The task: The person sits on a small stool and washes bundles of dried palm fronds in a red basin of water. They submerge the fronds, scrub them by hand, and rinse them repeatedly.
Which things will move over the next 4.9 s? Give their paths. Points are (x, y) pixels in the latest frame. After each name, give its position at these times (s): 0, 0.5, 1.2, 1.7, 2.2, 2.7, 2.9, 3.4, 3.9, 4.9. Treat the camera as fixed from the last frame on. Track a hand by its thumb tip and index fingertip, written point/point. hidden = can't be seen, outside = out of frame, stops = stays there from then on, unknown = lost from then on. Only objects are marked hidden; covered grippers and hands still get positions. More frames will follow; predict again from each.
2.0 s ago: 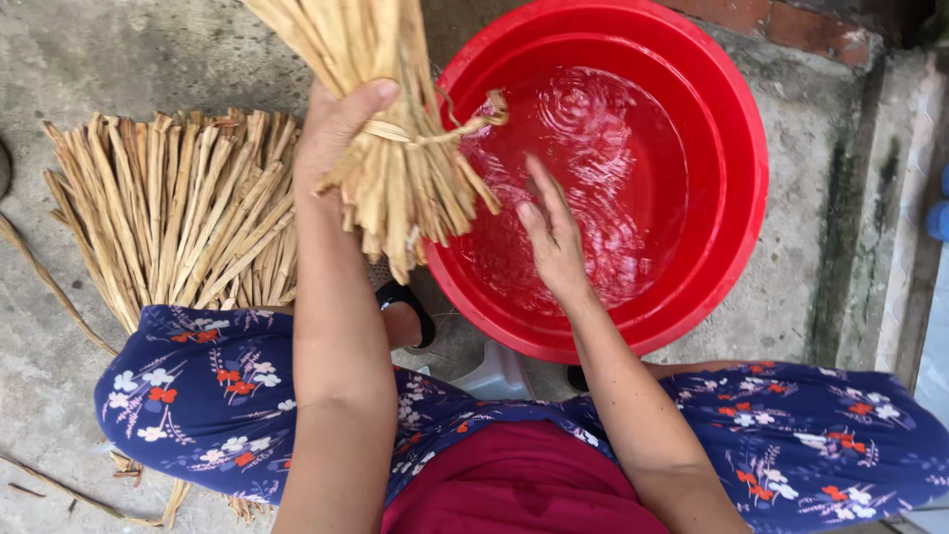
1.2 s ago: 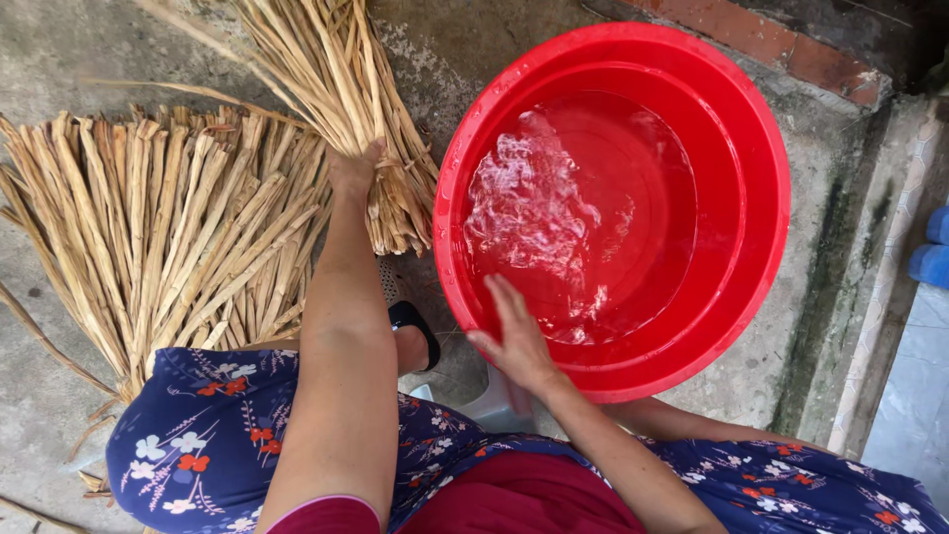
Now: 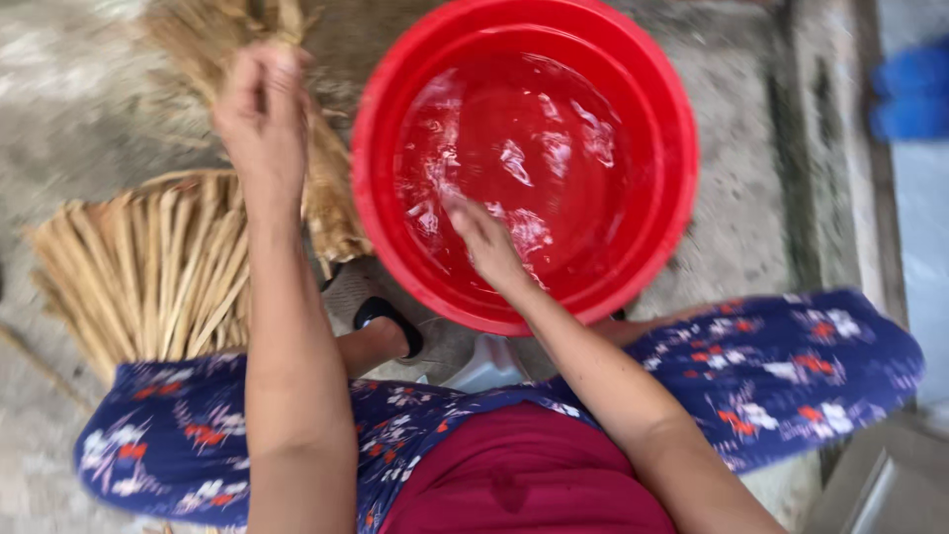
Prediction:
single dried frond tie: (289, 37) (626, 200) (771, 243) (722, 267) (738, 257) stops
small bunch of dried fronds: hidden hidden hidden hidden hidden hidden hidden (274, 145) (243, 119) (463, 141)
left hand: (288, 68)/(304, 73) (587, 207)/(575, 217) (639, 274)/(650, 253) (621, 300)/(636, 270) (488, 118)/(498, 112) (289, 177)/(253, 191) (349, 197)/(292, 187) (314, 192)/(286, 207) (272, 167)/(283, 168) (490, 202)/(472, 219)
right hand: (457, 218)/(448, 197) (672, 170)/(643, 183) (887, 227)/(847, 232) (787, 254)/(772, 255) (680, 165)/(685, 160) (688, 163)/(706, 160) (691, 165)/(710, 164) (684, 166)/(705, 166) (677, 166)/(699, 161) (553, 211)/(560, 220)

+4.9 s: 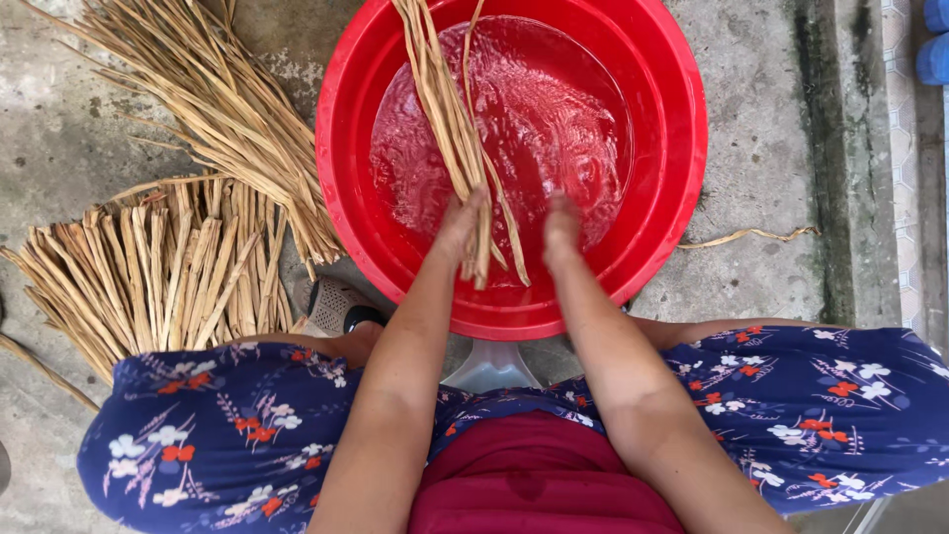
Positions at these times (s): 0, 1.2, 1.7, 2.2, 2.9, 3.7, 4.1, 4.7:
small bunch of dried fronds: (449, 119) (446, 130) (480, 138) (530, 157) (467, 156) (561, 222) (495, 207) (517, 229)
left hand: (481, 185)/(466, 201) (456, 170)/(479, 179) (499, 211)/(483, 208) (494, 179)/(510, 189) (458, 158)/(487, 162) (544, 233)/(543, 232) (491, 165)/(511, 170) (515, 188)/(528, 190)
right hand: (551, 188)/(561, 195) (449, 186)/(449, 164) (526, 161)/(530, 167) (509, 191)/(512, 197) (478, 176)/(483, 150) (547, 171)/(550, 173) (497, 149)/(513, 134) (521, 171)/(522, 177)

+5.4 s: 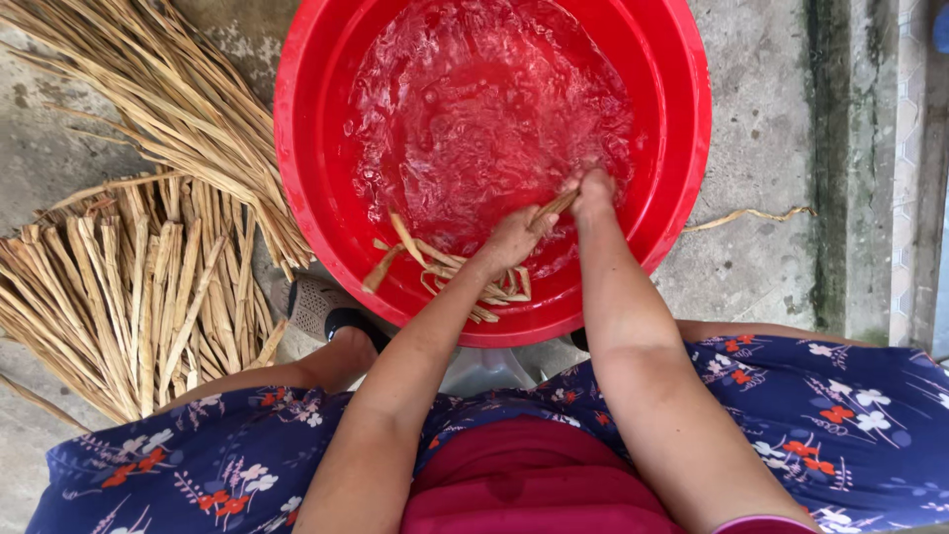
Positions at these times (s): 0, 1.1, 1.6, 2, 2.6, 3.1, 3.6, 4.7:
small bunch of dried fronds: (519, 237) (428, 134) (426, 125) (444, 145) (458, 137) (459, 139) (469, 144) (477, 149)
left hand: (553, 208)/(544, 229) (451, 156)/(467, 147) (433, 149)/(467, 155) (473, 188)/(442, 180) (481, 222)/(481, 209) (482, 209)/(480, 205) (485, 231)/(477, 222) (483, 192)/(490, 201)
right hand: (598, 155)/(583, 154) (448, 173)/(471, 143) (447, 173)/(451, 144) (528, 158)/(529, 163) (495, 195)/(489, 189) (506, 215)/(503, 210) (501, 226)/(503, 210) (488, 216)/(486, 201)

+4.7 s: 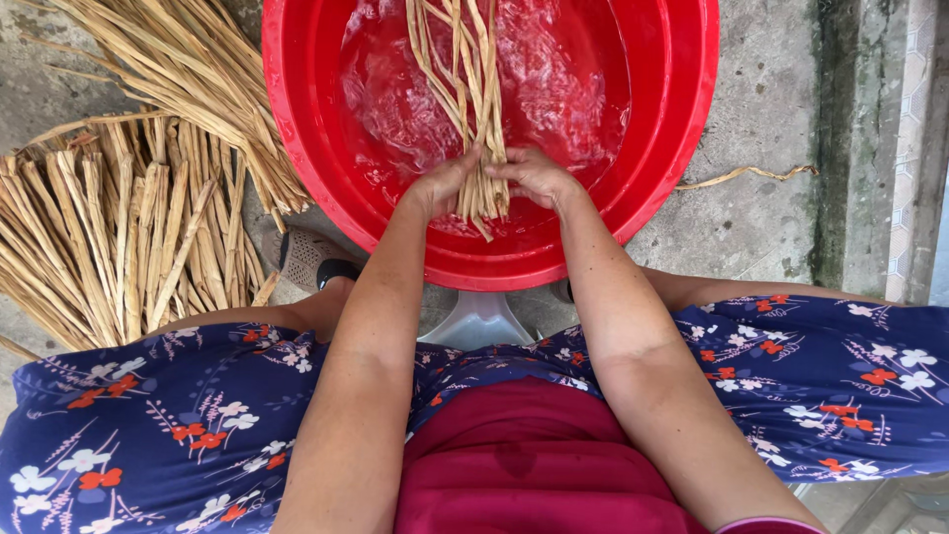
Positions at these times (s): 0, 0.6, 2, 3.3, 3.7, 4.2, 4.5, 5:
small bunch of dried fronds: (474, 101) (481, 96) (464, 56) (445, 46) (559, 160) (410, 68) (538, 152) (428, 57)
left hand: (481, 145)/(487, 158) (483, 188)/(476, 183) (497, 158)/(494, 172) (409, 170)/(410, 188) (503, 271)/(477, 272) (454, 206)/(448, 218) (510, 288)/(496, 296) (426, 182)/(427, 208)
right hand: (485, 171)/(483, 158) (487, 168)/(496, 157) (490, 129)/(487, 138) (417, 98)/(402, 106) (590, 79)/(590, 54) (402, 139)/(401, 135) (548, 87)/(531, 81) (401, 131)/(394, 134)

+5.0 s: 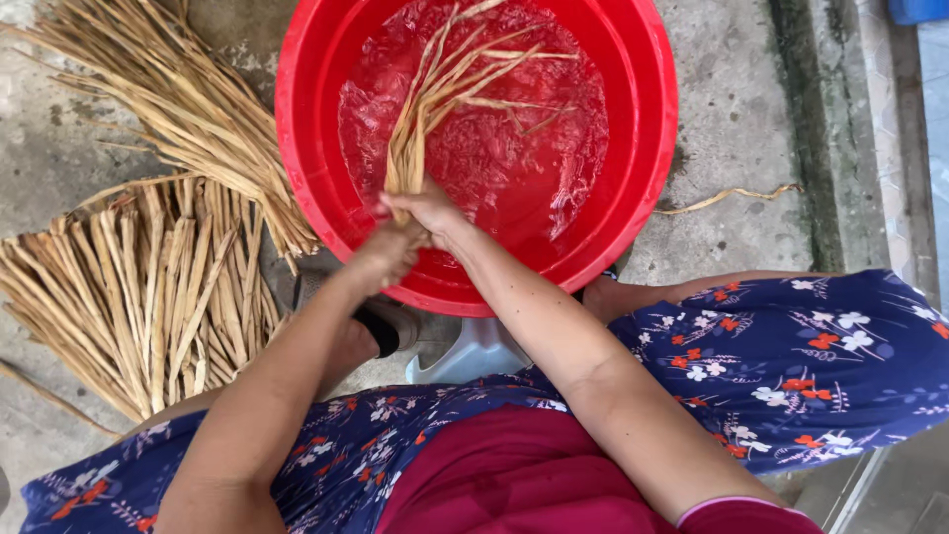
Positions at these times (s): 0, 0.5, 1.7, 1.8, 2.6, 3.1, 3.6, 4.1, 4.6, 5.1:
small bunch of dried fronds: (423, 111) (524, 152) (468, 108) (476, 113) (425, 124) (504, 137) (521, 154) (471, 128) (501, 129) (446, 126)
left hand: (425, 220)/(428, 245) (491, 253)/(485, 253) (501, 228)/(497, 236) (503, 235)/(493, 242) (453, 230)/(444, 252) (454, 231)/(442, 238) (498, 271)/(493, 287) (477, 246)/(479, 232) (475, 193)/(461, 210) (443, 144)/(444, 137)
right hand: (401, 177)/(396, 181) (565, 104)/(543, 104) (453, 199)/(458, 191) (459, 195)/(457, 196) (410, 176)/(407, 174) (578, 100)/(538, 102) (522, 113)/(510, 115) (447, 202)/(454, 202) (479, 212)/(477, 211) (501, 227)/(508, 225)

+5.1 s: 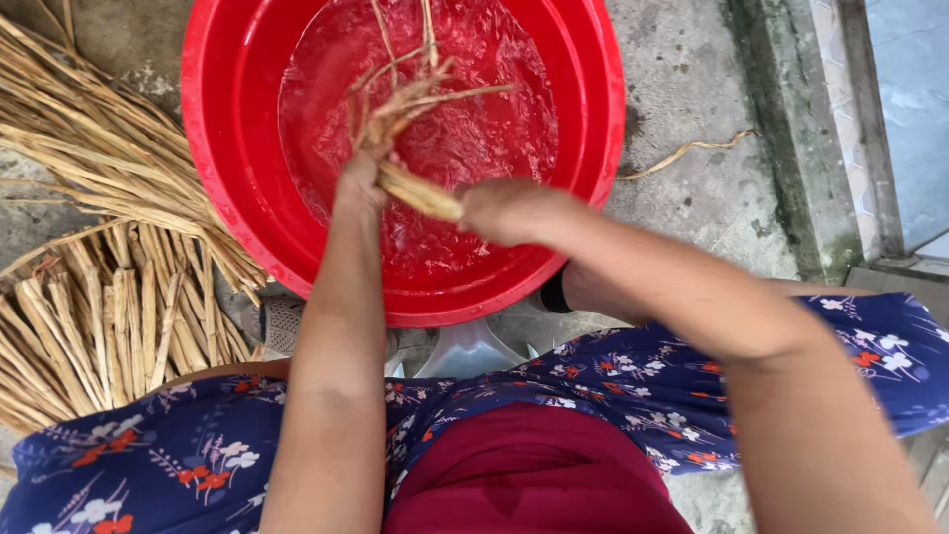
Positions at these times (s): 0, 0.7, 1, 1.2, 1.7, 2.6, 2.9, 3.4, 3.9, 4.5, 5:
small bunch of dried fronds: (385, 126) (767, 84) (640, 111) (638, 104) (628, 125) stops
small bunch of dried fronds: hidden hidden hidden hidden hidden (155, 209) (152, 196) (99, 144) (396, 90) (378, 81) (380, 88)
left hand: (389, 141)/(389, 133) (429, 29)/(422, 10) (410, 101)/(411, 89) (420, 134)/(417, 119) (69, 116)/(61, 116) (211, 229)/(177, 247) (231, 230)/(214, 248) (94, 127)/(86, 117) (424, 174)/(388, 171) (425, 158)/(440, 158) (430, 155)/(442, 157)
right hand: (461, 226)/(469, 220) (745, 137)/(744, 143) (643, 202)/(644, 203) (644, 213)/(651, 209) (750, 43)/(744, 4) (627, 114)/(610, 68) (636, 120)/(623, 76) (624, 119)/(619, 80) (481, 121)/(478, 92) (423, 162)/(418, 167) (424, 170)/(431, 157)

